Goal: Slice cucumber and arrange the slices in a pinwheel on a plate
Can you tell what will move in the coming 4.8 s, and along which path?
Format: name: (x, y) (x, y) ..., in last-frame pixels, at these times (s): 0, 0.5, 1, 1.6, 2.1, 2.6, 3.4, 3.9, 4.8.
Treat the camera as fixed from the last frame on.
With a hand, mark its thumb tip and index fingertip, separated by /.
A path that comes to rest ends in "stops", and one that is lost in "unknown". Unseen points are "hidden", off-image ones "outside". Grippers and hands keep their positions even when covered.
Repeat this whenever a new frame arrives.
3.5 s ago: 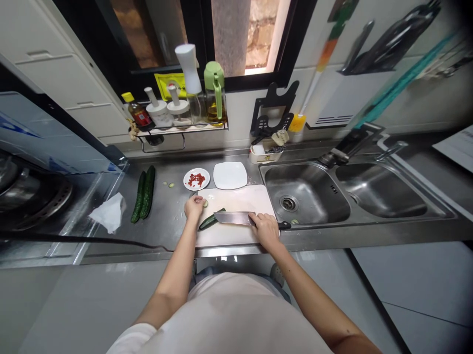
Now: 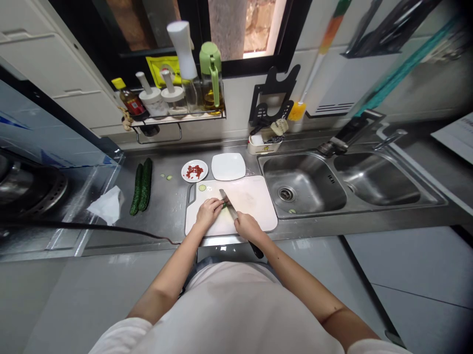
kitchen knife with black handle: (234, 213) (232, 211) (230, 210) (228, 207) (231, 213) (226, 205) (227, 207) (227, 207) (229, 212)
right hand: (238, 220)/(236, 219) (235, 217)/(234, 216) (233, 214)/(231, 213) (230, 212)/(229, 209) (234, 219)/(233, 217) (229, 210)/(227, 208) (231, 214)/(229, 212) (230, 213)/(229, 211) (232, 217)/(231, 216)

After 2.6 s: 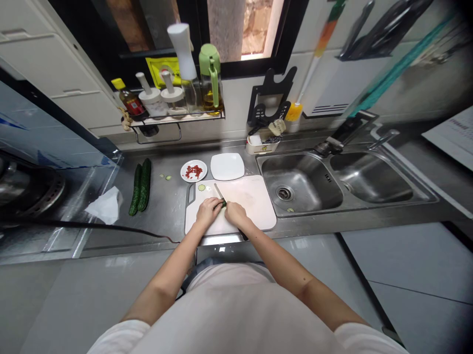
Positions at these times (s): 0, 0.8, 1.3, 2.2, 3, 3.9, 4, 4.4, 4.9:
kitchen knife with black handle: (225, 205) (227, 206) (226, 206) (229, 211) (228, 207) (231, 212) (232, 214) (238, 214) (244, 209)
left hand: (221, 204)/(224, 202) (221, 204)/(224, 202) (221, 204)/(224, 202) (221, 204)/(224, 202) (221, 204)/(224, 202) (222, 204)/(224, 202) (222, 204)/(224, 202) (222, 203)/(223, 199) (221, 195)/(221, 193)
right hand: (228, 209)/(226, 207) (230, 213)/(228, 211) (230, 212)/(228, 210) (232, 216)/(231, 215) (231, 212)/(230, 211) (234, 217)/(233, 217) (235, 220)/(234, 219) (242, 219)/(240, 218) (248, 212)/(244, 205)

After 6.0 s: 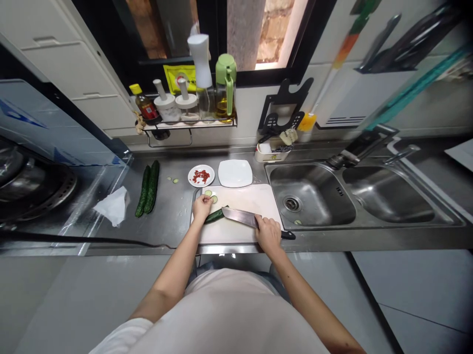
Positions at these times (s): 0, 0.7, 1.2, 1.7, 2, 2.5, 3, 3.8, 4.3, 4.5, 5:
kitchen knife with black handle: (252, 220) (253, 221) (255, 222) (254, 221) (254, 221) (254, 210) (243, 214) (236, 217) (236, 217) (237, 218) (239, 223)
left hand: (212, 199)/(211, 199) (209, 194)/(209, 192) (212, 195)/(210, 191) (212, 194)/(210, 191) (212, 194)/(209, 191) (215, 204)/(215, 202) (225, 216)/(226, 206) (225, 213)/(228, 210) stops
right hand: (259, 225)/(256, 216) (260, 228)/(258, 218) (261, 229)/(259, 219) (260, 229)/(258, 218) (261, 228)/(258, 218) (257, 217)/(254, 215) (245, 219)/(243, 218) (241, 221)/(240, 220) (241, 223)/(240, 222) (241, 224)/(240, 223) (244, 230)/(242, 230)

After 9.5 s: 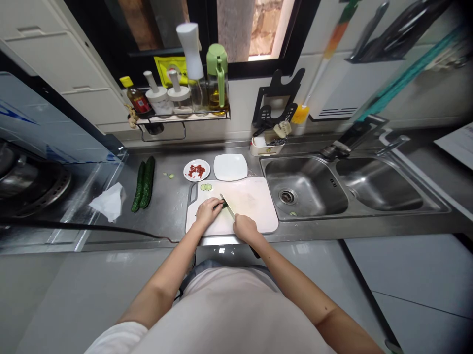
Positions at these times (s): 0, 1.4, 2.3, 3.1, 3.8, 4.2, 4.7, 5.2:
kitchen knife with black handle: (234, 216) (237, 222) (244, 213) (250, 216) (254, 215) (254, 214) (253, 215) (249, 208)
thin round cucumber slice: hidden hidden (227, 202) (231, 208) (212, 191) (212, 187) stops
left hand: (221, 205)/(224, 202) (222, 205)/(225, 202) (217, 197)/(218, 194) (231, 207)/(232, 205) (211, 191)/(210, 188) (210, 188)/(209, 185) (210, 188)/(211, 185) (212, 196)/(212, 194)
right hand: (238, 222)/(236, 221) (243, 228)/(241, 228) (250, 221)/(249, 211) (254, 223)/(253, 212) (259, 221)/(258, 213) (259, 221)/(257, 213) (258, 220)/(257, 214) (253, 213)/(252, 211)

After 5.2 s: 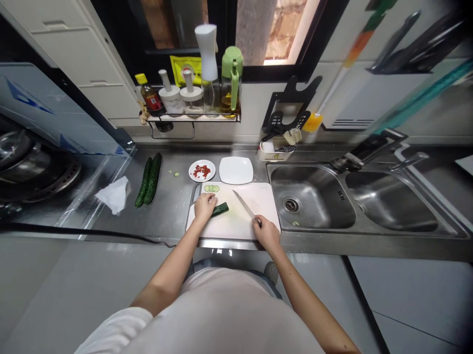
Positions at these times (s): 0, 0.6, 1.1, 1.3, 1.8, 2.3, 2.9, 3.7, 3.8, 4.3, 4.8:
kitchen knife with black handle: (251, 213) (243, 212) (236, 214) (236, 214) (236, 220) (234, 216) (235, 219) (234, 218) (236, 222) (235, 219) (233, 216)
left hand: (215, 198)/(215, 196) (223, 209)/(226, 204) stops
right hand: (255, 220)/(254, 217) (245, 217)/(245, 219) (237, 219)/(237, 219) (237, 220)/(237, 220) (239, 227)/(239, 226) (237, 222)/(235, 222) (238, 225)/(236, 224) (237, 225)/(235, 224) (238, 227)/(236, 227) (237, 225)/(235, 225) (235, 223)/(233, 222)

